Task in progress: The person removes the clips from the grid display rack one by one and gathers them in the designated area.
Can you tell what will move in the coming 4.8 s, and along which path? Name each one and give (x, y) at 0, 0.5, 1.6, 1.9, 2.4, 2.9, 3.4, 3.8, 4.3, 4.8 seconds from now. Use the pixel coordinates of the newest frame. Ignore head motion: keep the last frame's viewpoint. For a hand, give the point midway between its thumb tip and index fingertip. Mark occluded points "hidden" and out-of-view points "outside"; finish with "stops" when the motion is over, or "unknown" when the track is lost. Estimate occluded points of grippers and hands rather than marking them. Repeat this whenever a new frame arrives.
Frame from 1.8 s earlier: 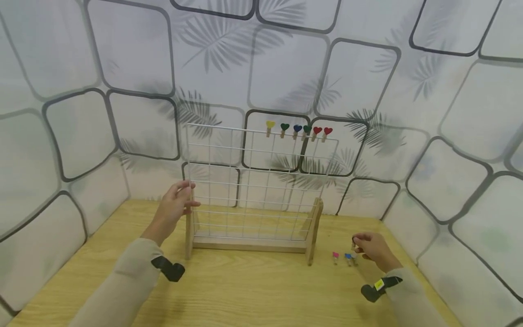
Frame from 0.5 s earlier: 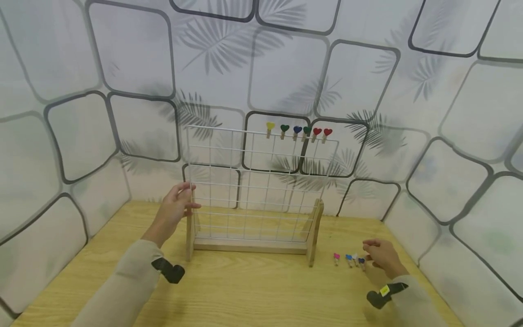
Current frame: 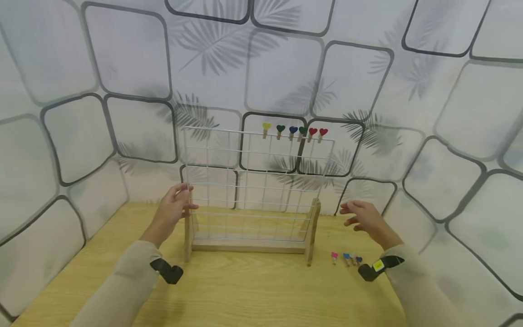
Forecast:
yellow heart clip: (266, 129) (266, 129) (266, 129) (265, 128) (265, 128) (278, 137) (318, 175) (345, 203) (362, 239) (366, 257)
right hand: (342, 204) (312, 173) (267, 119) (263, 121) (264, 123) (279, 130) (317, 172) (346, 199) (361, 232) (366, 252)

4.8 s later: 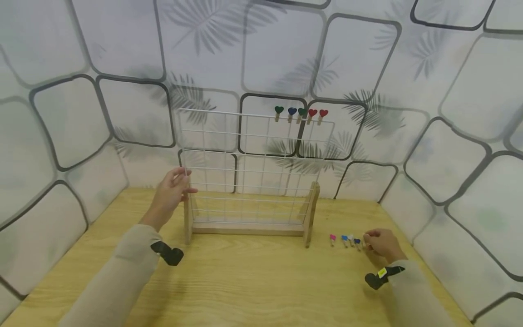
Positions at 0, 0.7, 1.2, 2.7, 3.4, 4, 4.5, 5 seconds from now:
green heart clip: (279, 112) (279, 112) (279, 112) (277, 114) (275, 109) (317, 160) (348, 204) (368, 242)
right hand: (365, 236) (365, 238) (346, 187) (273, 109) (277, 102) (315, 154) (349, 198) (368, 234)

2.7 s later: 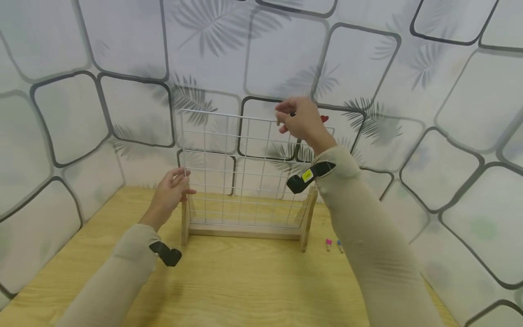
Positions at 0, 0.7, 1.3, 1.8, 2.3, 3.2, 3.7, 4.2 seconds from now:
green heart clip: (279, 118) (277, 113) (317, 165) (346, 209) (363, 247) stops
right hand: (276, 112) (280, 106) (315, 158) (346, 202) (364, 239) (361, 229) (331, 174) (304, 125)

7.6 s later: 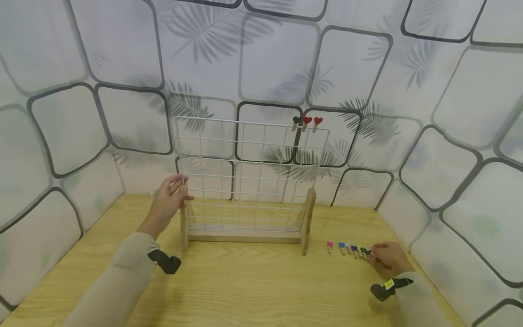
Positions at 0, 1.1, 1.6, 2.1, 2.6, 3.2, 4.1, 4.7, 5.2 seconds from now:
green heart clip: (296, 122) (296, 122) (296, 122) (294, 124) (300, 122) (346, 177) (376, 245) (372, 256) (373, 256)
right hand: (373, 247) (316, 152) (301, 111) (294, 120) (301, 116) (346, 171) (375, 242) (374, 249) (362, 228)

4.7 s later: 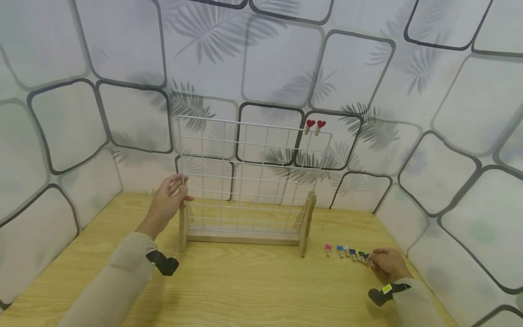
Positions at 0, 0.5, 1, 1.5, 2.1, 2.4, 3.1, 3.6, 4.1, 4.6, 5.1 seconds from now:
red heart clip: (310, 125) (310, 125) (310, 125) (310, 125) (308, 124) (307, 127) (310, 129) (321, 177) (330, 223) (327, 255) (328, 266)
right hand: (372, 252) (361, 232) (346, 192) (330, 148) (310, 119) (305, 120) (311, 123) (322, 171) (329, 219) (325, 254) (323, 262)

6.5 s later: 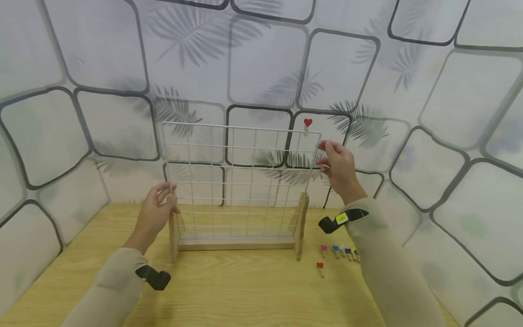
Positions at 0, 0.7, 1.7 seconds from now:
red heart clip: (307, 124) (308, 126) (314, 183)
right hand: (322, 143) (308, 122) (311, 179)

